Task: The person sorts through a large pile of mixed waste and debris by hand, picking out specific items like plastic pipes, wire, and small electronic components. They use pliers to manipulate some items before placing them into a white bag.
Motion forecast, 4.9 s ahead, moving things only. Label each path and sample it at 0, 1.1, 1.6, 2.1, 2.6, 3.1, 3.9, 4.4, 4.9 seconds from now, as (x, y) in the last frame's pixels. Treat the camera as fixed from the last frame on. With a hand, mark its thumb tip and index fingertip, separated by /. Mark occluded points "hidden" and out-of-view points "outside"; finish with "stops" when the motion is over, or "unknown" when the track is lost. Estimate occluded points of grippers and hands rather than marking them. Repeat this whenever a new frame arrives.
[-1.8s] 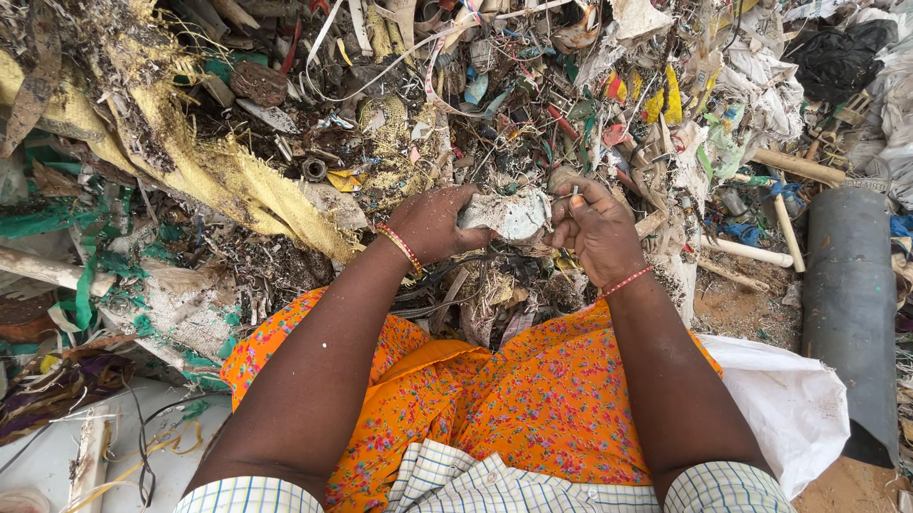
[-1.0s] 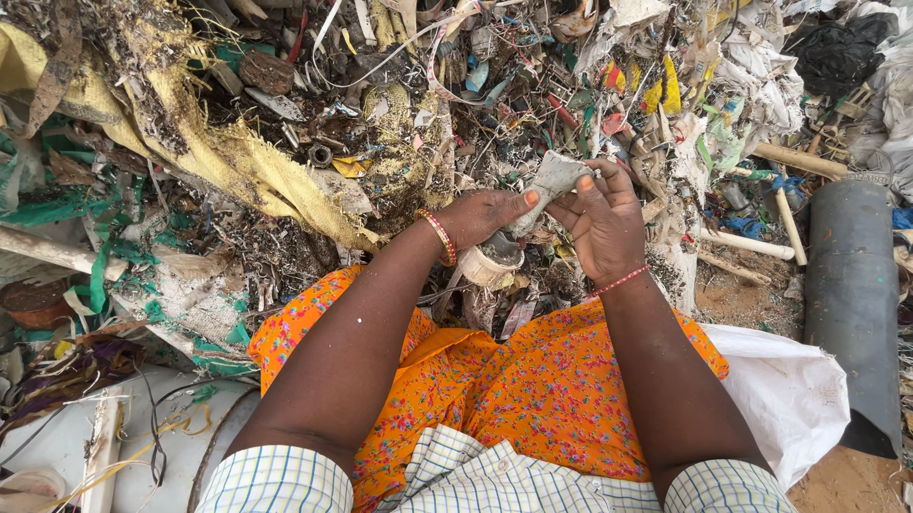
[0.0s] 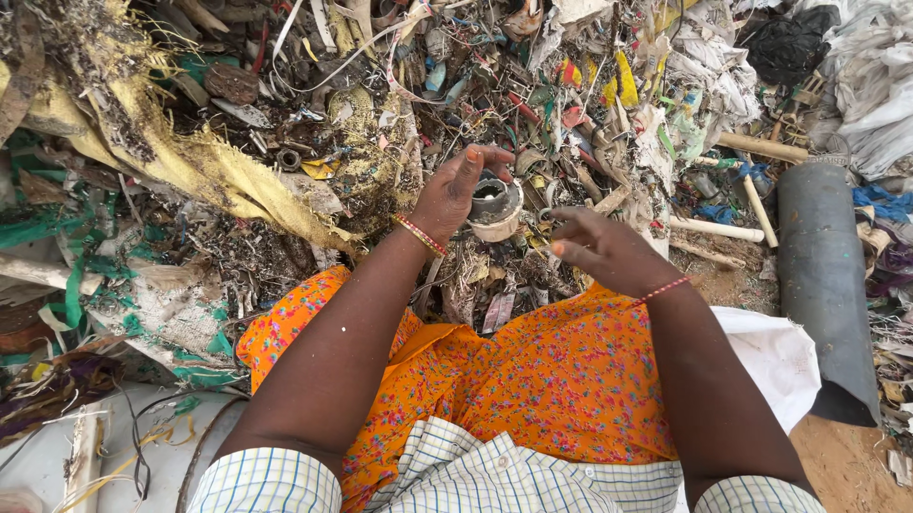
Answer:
white round pipe cap: (494, 211) (489, 185) (337, 158) hidden hidden hidden hidden hidden hidden
beige pipe shard printed NAGARJUNA: hidden hidden hidden (313, 17) (313, 17) (328, 1) (362, 102) (242, 61) (240, 73)
left hand: (470, 151)/(507, 162) (481, 220)/(490, 154) (358, 209)/(322, 136) outside (429, 218)/(406, 196) (390, 141)/(380, 129) (409, 102)/(402, 102) (315, 74)/(311, 79) (317, 75)/(315, 79)
right hand: (557, 249)/(558, 215) (501, 204)/(525, 178) (515, 199)/(525, 171) (496, 190)/(496, 174) (459, 223)/(455, 213) (386, 39)/outside (472, 155)/(464, 146) (390, 29)/outside (463, 66)/(440, 29)

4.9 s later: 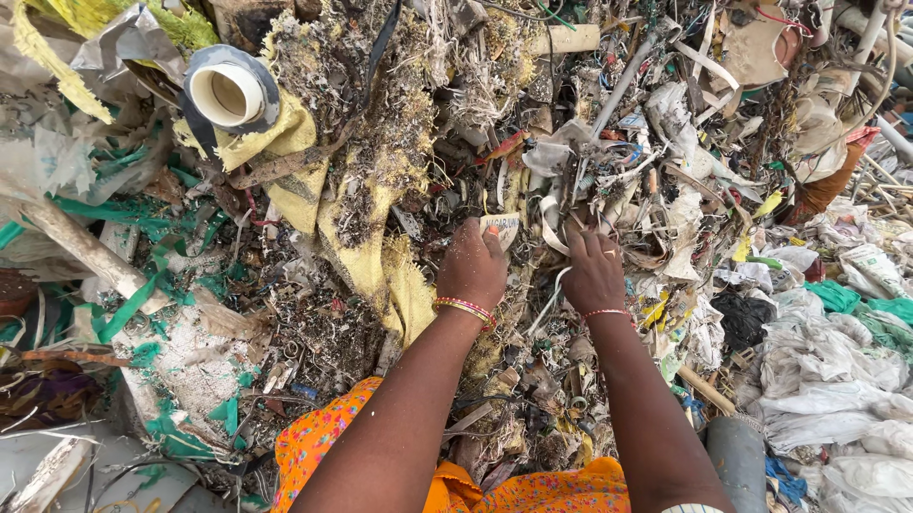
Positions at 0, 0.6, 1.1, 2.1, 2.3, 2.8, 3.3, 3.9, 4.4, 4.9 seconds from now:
beige pipe shard printed NAGARJUNA: (499, 229) (495, 228) (493, 226) (539, 297) (564, 327) (646, 358) (655, 352) (642, 347) (661, 371) (650, 390)
white strap with red print: (552, 225) (553, 252) (553, 252) (553, 252) (553, 252) hidden hidden hidden hidden hidden
long grey hose: (616, 93) (616, 93) (616, 93) (620, 234) (717, 282) stops
left hand: (492, 229)/(478, 225) (489, 227)/(479, 224) (487, 226)/(479, 221) (514, 286)/(501, 278) (527, 303)/(515, 293) (588, 336)/(576, 323) (591, 329)/(569, 323) (593, 311)/(591, 288) (623, 354)/(618, 343) (617, 349)/(619, 339)
right hand: (575, 260)/(570, 230) (576, 199)/(596, 135) (592, 234)/(608, 197) (581, 388)/(582, 360) (591, 414)/(584, 398) (608, 429)/(609, 418) (578, 428)/(587, 435) (653, 376)/(644, 364) (626, 380)/(635, 354) (619, 371)/(634, 354)

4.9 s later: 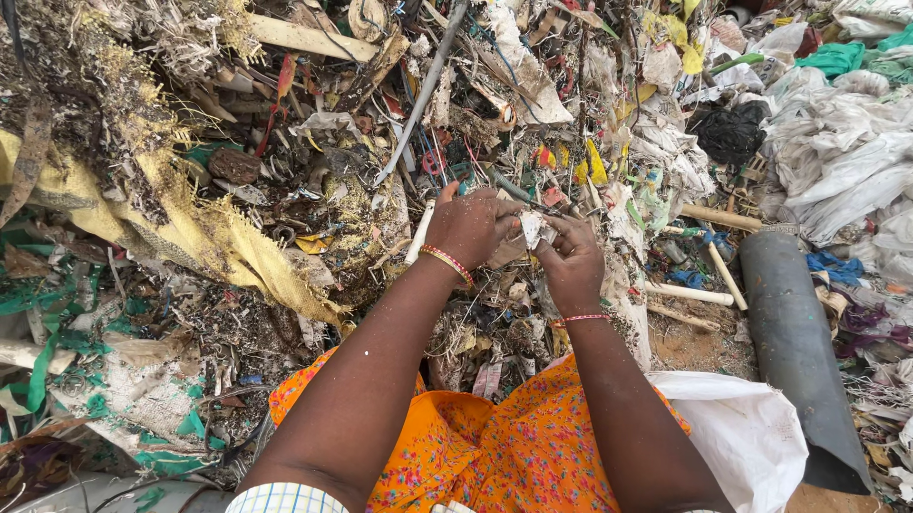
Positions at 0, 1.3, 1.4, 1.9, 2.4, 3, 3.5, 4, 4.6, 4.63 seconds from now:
beige pipe shard printed NAGARJUNA: (506, 249) (525, 268) (537, 264) (715, 452) hidden hidden hidden hidden hidden hidden
white triangular shard with blue label: (532, 228) (563, 245) (570, 247) (566, 249) (562, 252) (522, 272) (511, 245) (552, 239) (543, 247) (543, 246)
left hand: (517, 223)/(520, 212) (518, 231)/(512, 233) (512, 224)/(508, 230) (491, 234)/(487, 241) (546, 237)/(543, 221) (510, 251)/(508, 246) (499, 232)/(493, 224) (528, 265)/(534, 242) (532, 259)/(529, 253) (533, 258)/(530, 250)
right hand: (538, 242)/(545, 219) (555, 261)/(547, 238) (562, 258)/(557, 239) (751, 414)/(769, 418) (560, 260)/(556, 240) (541, 278)/(528, 255) (521, 267)/(547, 225) (560, 237)/(555, 216) (543, 237)/(540, 223) (543, 238)/(539, 224)

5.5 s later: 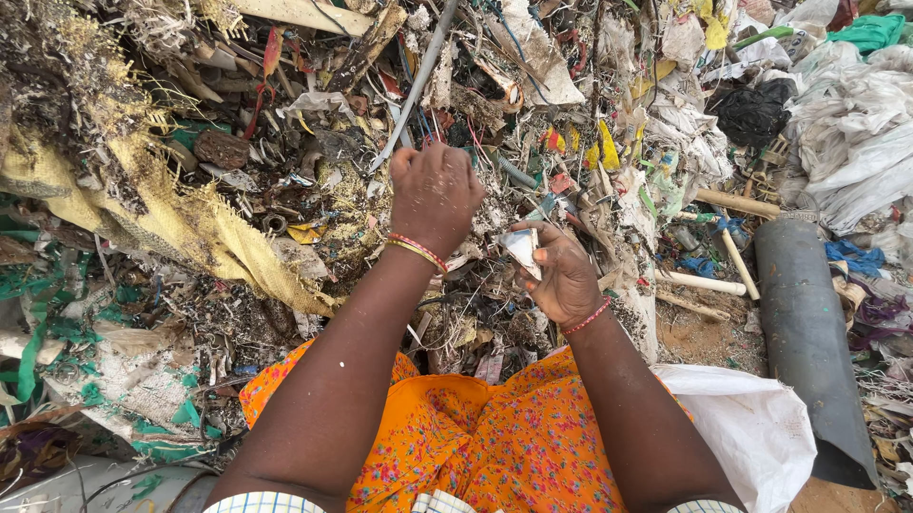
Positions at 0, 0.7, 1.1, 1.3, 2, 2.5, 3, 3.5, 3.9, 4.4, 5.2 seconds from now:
white triangular shard with blue label: (522, 249) (527, 246) (573, 230) (591, 224) (546, 264) hidden hidden hidden hidden hidden hidden
short white pipe with dark end: hidden hidden hidden hidden (442, 159) (530, 231) (536, 232) (517, 221) (529, 226) (722, 434) hidden
left hand: (471, 169)/(461, 169) (504, 221)/(502, 223) (460, 191)/(442, 191) (442, 217)/(464, 194) (422, 178)/(420, 175) (505, 258)/(509, 191) (537, 262)/(537, 206) (463, 180)/(469, 204) (477, 188)/(485, 216) (470, 194)/(466, 189) (456, 224)/(447, 209)
right hand: (540, 249)/(519, 223) (538, 249)/(532, 220) (594, 229)/(588, 213) (614, 211)/(600, 207) (552, 222)/(539, 223) (510, 240)/(513, 227) (527, 243)/(538, 210) (539, 245)/(552, 210) (555, 229)/(564, 208) (738, 399)/(760, 396) (475, 243)/(475, 209)

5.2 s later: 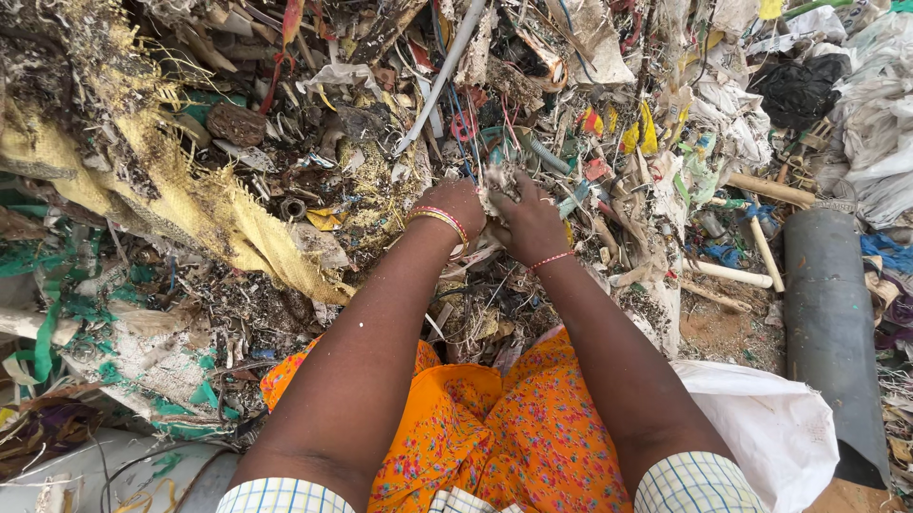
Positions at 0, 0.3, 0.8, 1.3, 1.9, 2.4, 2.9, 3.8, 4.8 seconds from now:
broken teal pipe piece: hidden (530, 234) (530, 234) (541, 229) (558, 221) (442, 142) (452, 133) (492, 170) (493, 167)
short rusty brown pipe: hidden hidden hidden hidden hidden hidden (529, 237) (572, 218) (595, 184)
white strap with red print: (478, 254) (478, 254) (478, 254) (478, 254) (475, 250) (474, 247) (502, 238) (535, 317) (535, 317)
tangled clump of wires and scraps: (499, 185) (600, 168) hidden hidden hidden hidden hidden hidden hidden
left hand: (475, 214)/(466, 197) (466, 205)/(463, 198) (470, 205)/(459, 200) (470, 203)/(452, 200) (558, 273)/(589, 179) (485, 176)/(415, 108) (495, 169)/(436, 103) (513, 210)/(485, 141) (525, 183)/(457, 148)
right hand: (493, 233)/(494, 197) (610, 194)/(616, 178) (536, 228)/(549, 226) (625, 194)/(623, 188) (594, 198)/(592, 187) (500, 260)/(488, 238) (516, 247)/(526, 215) (617, 193)/(612, 175) (567, 189)/(591, 166)

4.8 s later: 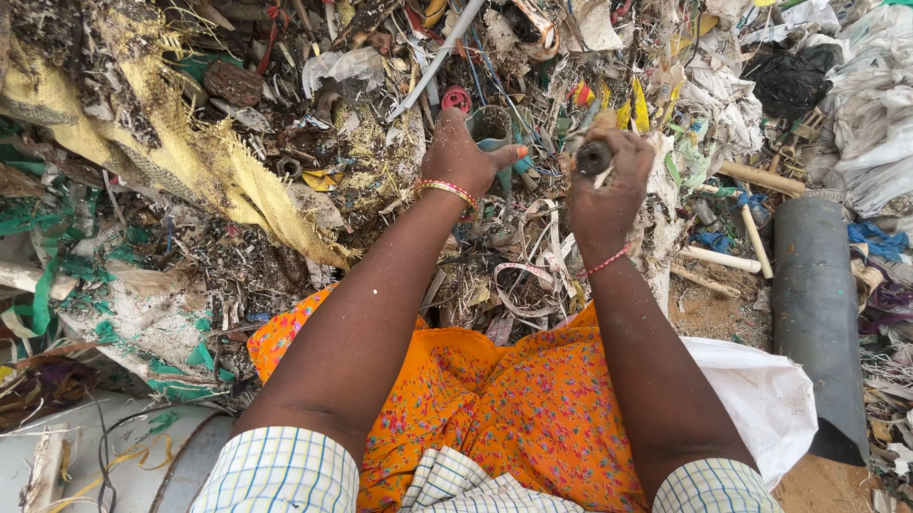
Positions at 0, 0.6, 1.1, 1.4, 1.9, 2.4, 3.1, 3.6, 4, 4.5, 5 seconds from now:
broken teal pipe piece: (494, 135) (493, 131) (501, 152) (531, 175) (523, 162) (528, 180) (535, 237) (538, 213) (532, 186) (670, 255) hidden
short rusty brown pipe: (595, 154) (613, 144) (576, 186) (591, 188) (592, 194) (596, 200) (593, 182) (596, 165) (581, 189) hidden hidden
left hand: (525, 153)/(458, 117) (522, 142)/(462, 110) (526, 175)/(506, 125) (526, 214)/(554, 145) (527, 206)/(540, 137) (549, 208)/(537, 150) (533, 264)/(569, 192) (544, 249)/(562, 186) (551, 160)/(528, 145) (567, 140)/(566, 117) (500, 130)/(498, 117)
right hand: (567, 159)/(591, 135) (581, 155)/(608, 128) (618, 161)/(604, 134) (627, 167)/(609, 136) (626, 181)/(611, 132) (614, 172)/(590, 167) (637, 163)/(620, 161) (633, 149)/(638, 135) (600, 159)/(623, 136) (681, 264)/(709, 213) (716, 355)/(743, 350)

